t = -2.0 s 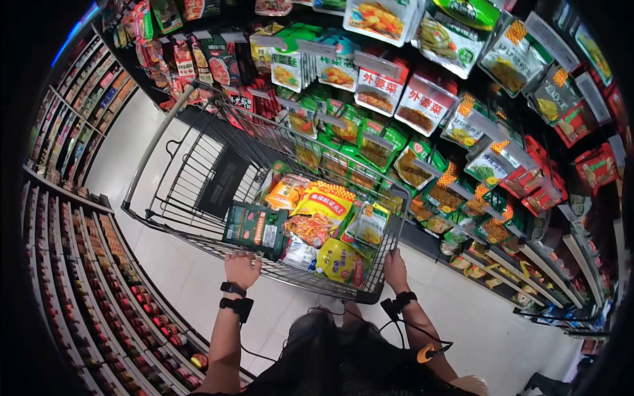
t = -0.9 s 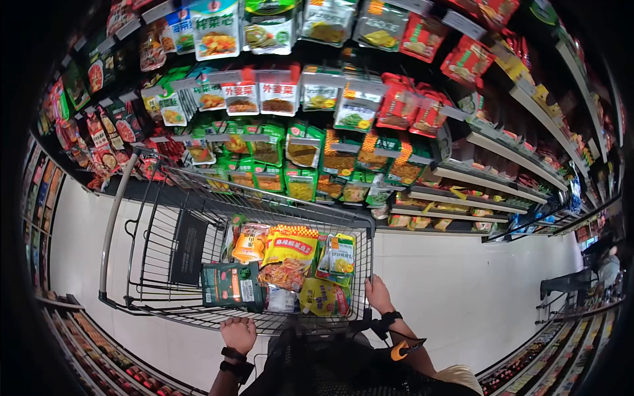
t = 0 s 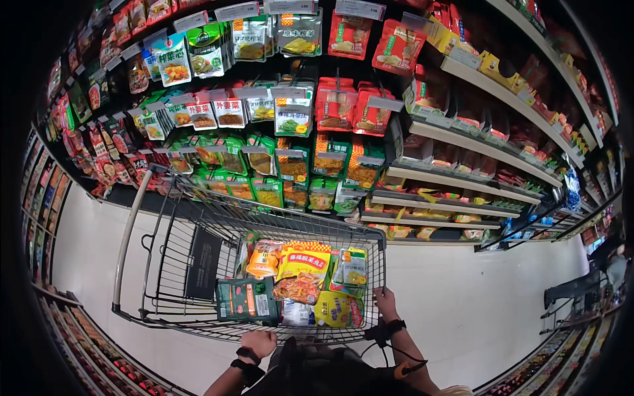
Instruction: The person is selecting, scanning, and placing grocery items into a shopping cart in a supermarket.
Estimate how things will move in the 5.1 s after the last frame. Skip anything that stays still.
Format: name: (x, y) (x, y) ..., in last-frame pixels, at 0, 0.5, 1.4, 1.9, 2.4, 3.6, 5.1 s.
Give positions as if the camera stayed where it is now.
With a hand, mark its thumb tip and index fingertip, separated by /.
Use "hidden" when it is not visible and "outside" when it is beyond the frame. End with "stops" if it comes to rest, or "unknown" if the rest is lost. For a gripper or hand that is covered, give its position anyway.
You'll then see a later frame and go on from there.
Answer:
metal shopping cart: (260, 265) (272, 259) (293, 268) (311, 271) (330, 269) (409, 269) (470, 274)
left hand: (273, 331)/(267, 337) (302, 334)/(288, 338) (327, 332)/(316, 340) (350, 335)/(337, 343) (370, 331)/(356, 339) (425, 326)/(415, 334) (487, 318)/(479, 325)
right hand: (375, 287)/(372, 290) (393, 279)/(389, 285) (405, 274)/(404, 277) (419, 276)/(419, 278) (435, 274)/(434, 275) (469, 276)/(468, 277) (509, 275)/(506, 277)

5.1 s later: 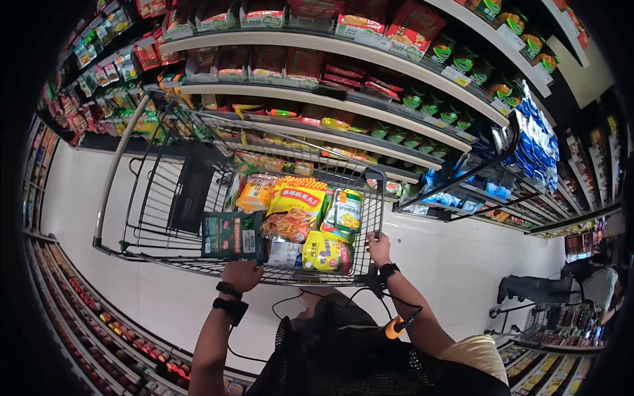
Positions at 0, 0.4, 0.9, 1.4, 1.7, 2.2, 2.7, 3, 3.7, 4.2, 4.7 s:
metal shopping cart: (253, 198) (269, 202) (324, 208) (358, 212) (370, 219) stops
left hand: (261, 267)/(252, 272) (288, 276)/(278, 280) (334, 281)/(323, 285) (375, 287)/(361, 293) (395, 288)/(381, 293) (402, 289)/(387, 295) (400, 288)/(386, 292) (401, 289)/(387, 294) stops
right hand: (369, 231)/(367, 233) (392, 236)/(389, 239) (423, 237)/(419, 239) (444, 241)/(442, 243) (453, 243)/(452, 245) (458, 244)/(457, 246) stops

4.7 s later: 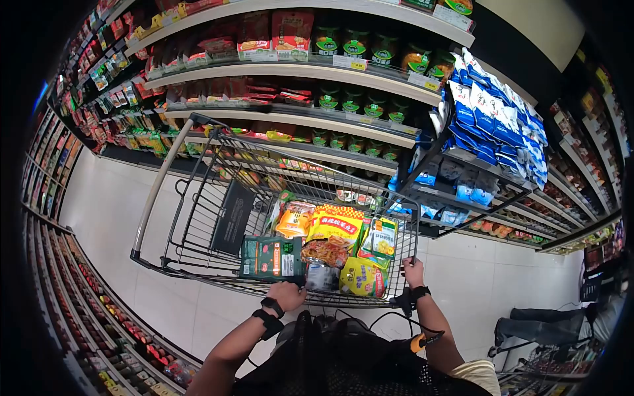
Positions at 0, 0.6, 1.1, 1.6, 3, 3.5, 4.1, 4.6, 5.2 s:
metal shopping cart: (284, 218) (284, 218) (286, 216) (292, 215) (384, 232) (398, 216) (406, 214) stops
white and light blue sea salt bag: (321, 276) (321, 276) (321, 276) (321, 276) (321, 276) (321, 276) (416, 273) (401, 282) (432, 255)
left hand: (305, 289)/(293, 294) (305, 289)/(294, 294) (306, 289)/(294, 293) (308, 287)/(296, 293) (396, 299)/(379, 306) (416, 296)/(398, 304) (408, 279)/(400, 278) (394, 283)/(383, 282) (416, 273)/(410, 265)
right hand: (405, 257)/(403, 259) (405, 257)/(404, 260) (406, 257)/(404, 259) (408, 258)/(406, 260) (464, 263)/(462, 266) (472, 256)/(470, 258) (487, 246)/(489, 239) (478, 258)/(477, 256) (443, 261)/(439, 259)

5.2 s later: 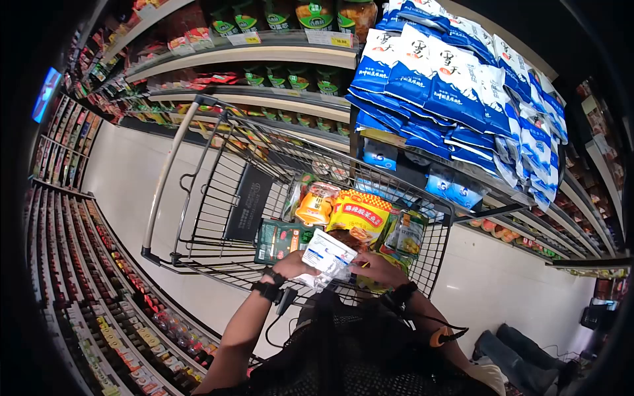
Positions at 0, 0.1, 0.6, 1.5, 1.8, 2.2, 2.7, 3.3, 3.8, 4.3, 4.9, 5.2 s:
white and light blue sea salt bag: (326, 258) (324, 252) (366, 220) (338, 219) (345, 210) (320, 202) (283, 227) (268, 257) (280, 253) (279, 240) (400, 247) (441, 209)
black handheld barcode scanner: hidden hidden hidden hidden hidden hidden hidden (564, 341) (365, 304) (349, 286) (448, 259) (468, 256)
left hand: (318, 271)/(321, 260) (320, 269)/(322, 253) (344, 217)/(323, 191) (322, 212)/(337, 202) (334, 217)/(343, 206) (307, 206)/(318, 198) (276, 237)/(279, 219) (270, 235)/(274, 243) (294, 226)/(294, 239) (299, 213)/(299, 228) (396, 235)/(397, 224) (438, 209)/(437, 190)
right hand: (354, 266)/(356, 262) (351, 267)/(351, 262) (359, 229)/(356, 213) (356, 242)/(349, 232) (362, 240)/(358, 228) (414, 361)/(425, 336) (414, 382)/(428, 356) (514, 367)/(523, 337) (380, 350)/(358, 319) (347, 328)/(350, 301) (418, 267)/(432, 252) (448, 258)/(458, 247)

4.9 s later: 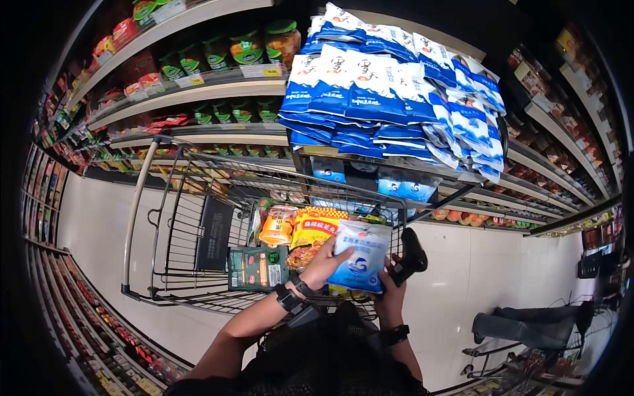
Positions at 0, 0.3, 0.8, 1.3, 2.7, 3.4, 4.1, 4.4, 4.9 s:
white and light blue sea salt bag: (360, 256) (392, 212) (392, 189) hidden (357, 177) stops
white and dark blue salt bag: hidden hidden hidden hidden (318, 288) (313, 293) (313, 251) (327, 266) (317, 254)
black handheld barcode scanner: (409, 257) (430, 250) (431, 261) (436, 263) (414, 294) (403, 285) (371, 258) (360, 261) (358, 271)
left hand: (352, 245)/(352, 235) (388, 212)/(385, 195) (393, 176)/(394, 170) (355, 160)/(347, 154) (333, 282)/(331, 273) (312, 285)/(309, 287) (301, 271)/(305, 251) (314, 285)/(322, 264) (298, 238)/(310, 234)
right hand: (381, 271)/(392, 254) (409, 256)/(419, 244) (414, 266)/(419, 256) (422, 268)/(425, 260) (400, 306)/(402, 292) (391, 298)/(391, 284) (357, 285)/(354, 257) (352, 286)/(349, 261) (353, 299)/(344, 271)

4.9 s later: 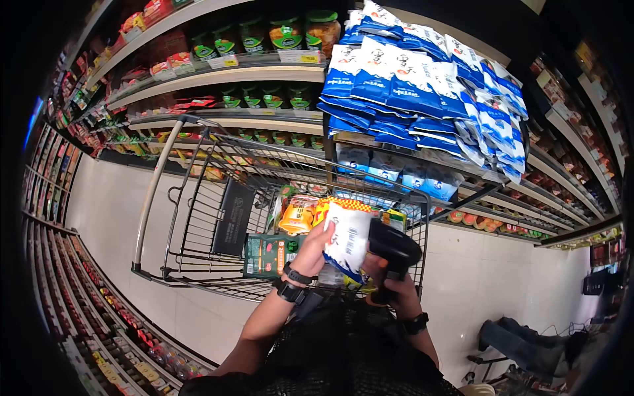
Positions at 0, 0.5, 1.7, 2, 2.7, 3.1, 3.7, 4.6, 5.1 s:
white and dark blue salt bag: (347, 239) (302, 233) (397, 70) (408, 51) (393, 65) stops
white and light blue sea salt bag: hidden hidden (360, 263) (360, 263) (335, 278) (339, 284) (326, 283) (303, 239) (314, 242)
black handheld barcode scanner: (393, 253) (362, 282) (450, 259) (449, 246) (440, 279) (449, 291) (428, 276) (401, 259) (413, 255)
left hand: (334, 218)/(345, 216) (311, 199)/(315, 216) (435, 67)/(426, 45) (436, 52)/(428, 36) (331, 274)/(328, 275) (335, 271)/(330, 270) (325, 269)/(322, 268) (316, 211)/(323, 229) (306, 214)/(319, 214)
right hand: (386, 281)/(378, 253) (369, 312)/(366, 297) (444, 273)/(432, 259) (441, 268)/(430, 254) (431, 287)/(431, 277) (436, 302)/(437, 298) (417, 291)/(414, 293) (384, 283)/(384, 257) (399, 277)/(400, 257)

